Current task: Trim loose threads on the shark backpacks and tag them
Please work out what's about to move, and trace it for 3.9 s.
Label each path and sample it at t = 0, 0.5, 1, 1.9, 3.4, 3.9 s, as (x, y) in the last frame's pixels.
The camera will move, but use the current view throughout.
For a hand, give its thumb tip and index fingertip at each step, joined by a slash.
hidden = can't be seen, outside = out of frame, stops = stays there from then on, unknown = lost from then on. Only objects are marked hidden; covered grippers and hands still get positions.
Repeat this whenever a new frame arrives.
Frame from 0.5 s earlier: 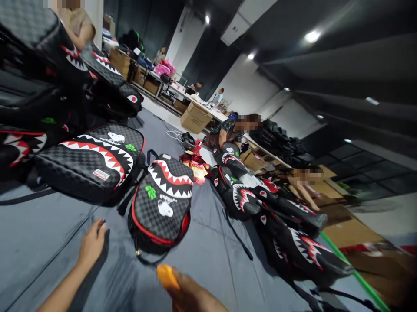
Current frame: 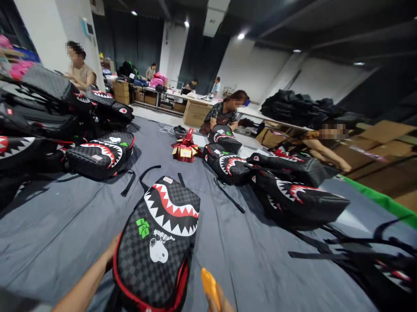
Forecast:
orange air blow gun: (184, 250) outside (210, 279) (212, 268) outside outside
checkered shark backpack: (162, 161) (166, 194) (174, 245) (184, 247) (186, 235) (191, 232)

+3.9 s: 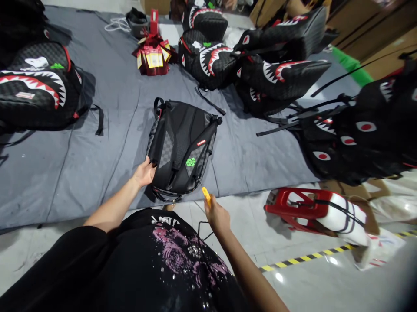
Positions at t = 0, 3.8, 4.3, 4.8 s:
orange air blow gun: (207, 196) hidden (216, 170) (201, 195)
checkered shark backpack: (180, 147) (187, 161) (182, 157) (180, 158)
left hand: (150, 155)/(163, 160) (184, 147)/(188, 148) (178, 137)/(170, 147) (182, 140)/(174, 149)

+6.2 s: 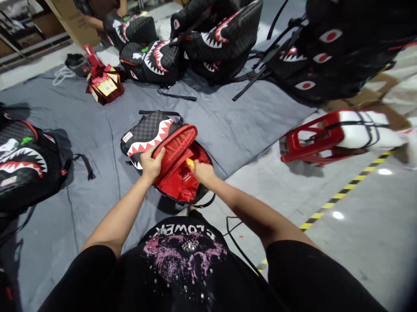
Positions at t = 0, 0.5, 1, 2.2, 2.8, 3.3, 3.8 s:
orange air blow gun: (191, 165) (200, 198) hidden (205, 155) (201, 160) (216, 160) (209, 197)
checkered shark backpack: (168, 158) (157, 162) (157, 161) (178, 161) (178, 168) (180, 165) (175, 175)
left hand: (164, 147)/(161, 155) (157, 147)/(156, 157) (161, 147)/(161, 156) (206, 195)/(201, 190) (207, 219)/(208, 216) (197, 200)/(194, 202) (166, 166)/(140, 158)
right hand: (189, 168)/(195, 166) (204, 200)/(214, 200) unknown

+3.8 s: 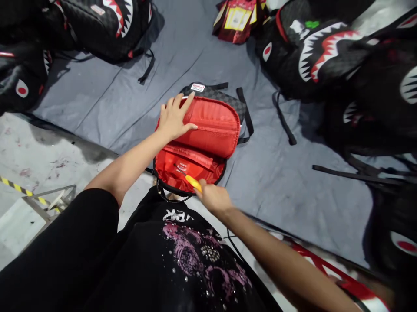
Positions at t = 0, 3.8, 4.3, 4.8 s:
orange air blow gun: (194, 184) (216, 193) (210, 164) (202, 127)
checkered shark backpack: (199, 139) (322, 174) stops
checkered shark backpack: (111, 26) (190, 133) (264, 168) (195, 137)
left hand: (200, 126)/(192, 96) (156, 125)/(174, 130) (196, 154)/(220, 156) unknown
right hand: (199, 188)/(204, 186) (212, 188)/(210, 193) unknown

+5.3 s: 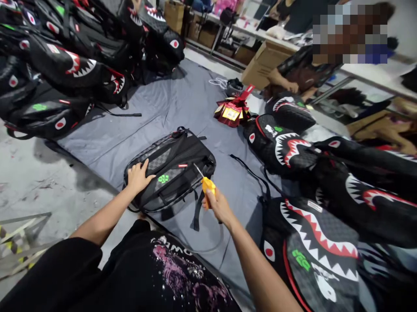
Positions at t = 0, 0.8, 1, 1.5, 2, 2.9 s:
orange air blow gun: (208, 188) (180, 168) (184, 159) (222, 174) (233, 179) (209, 236)
checkered shark backpack: (171, 173) (175, 170) (176, 169) (173, 170) (178, 171) (179, 173)
left hand: (155, 175)/(147, 161) (144, 167)/(149, 172) (146, 168)/(150, 170) (175, 199)/(176, 180) (170, 182)/(173, 185) (145, 175)/(147, 175)
right hand: (204, 187)/(204, 191) (181, 162)/(184, 166) (182, 162)/(185, 166) (217, 181)/(221, 186) (225, 186)/(228, 191) (208, 237)/(211, 239)

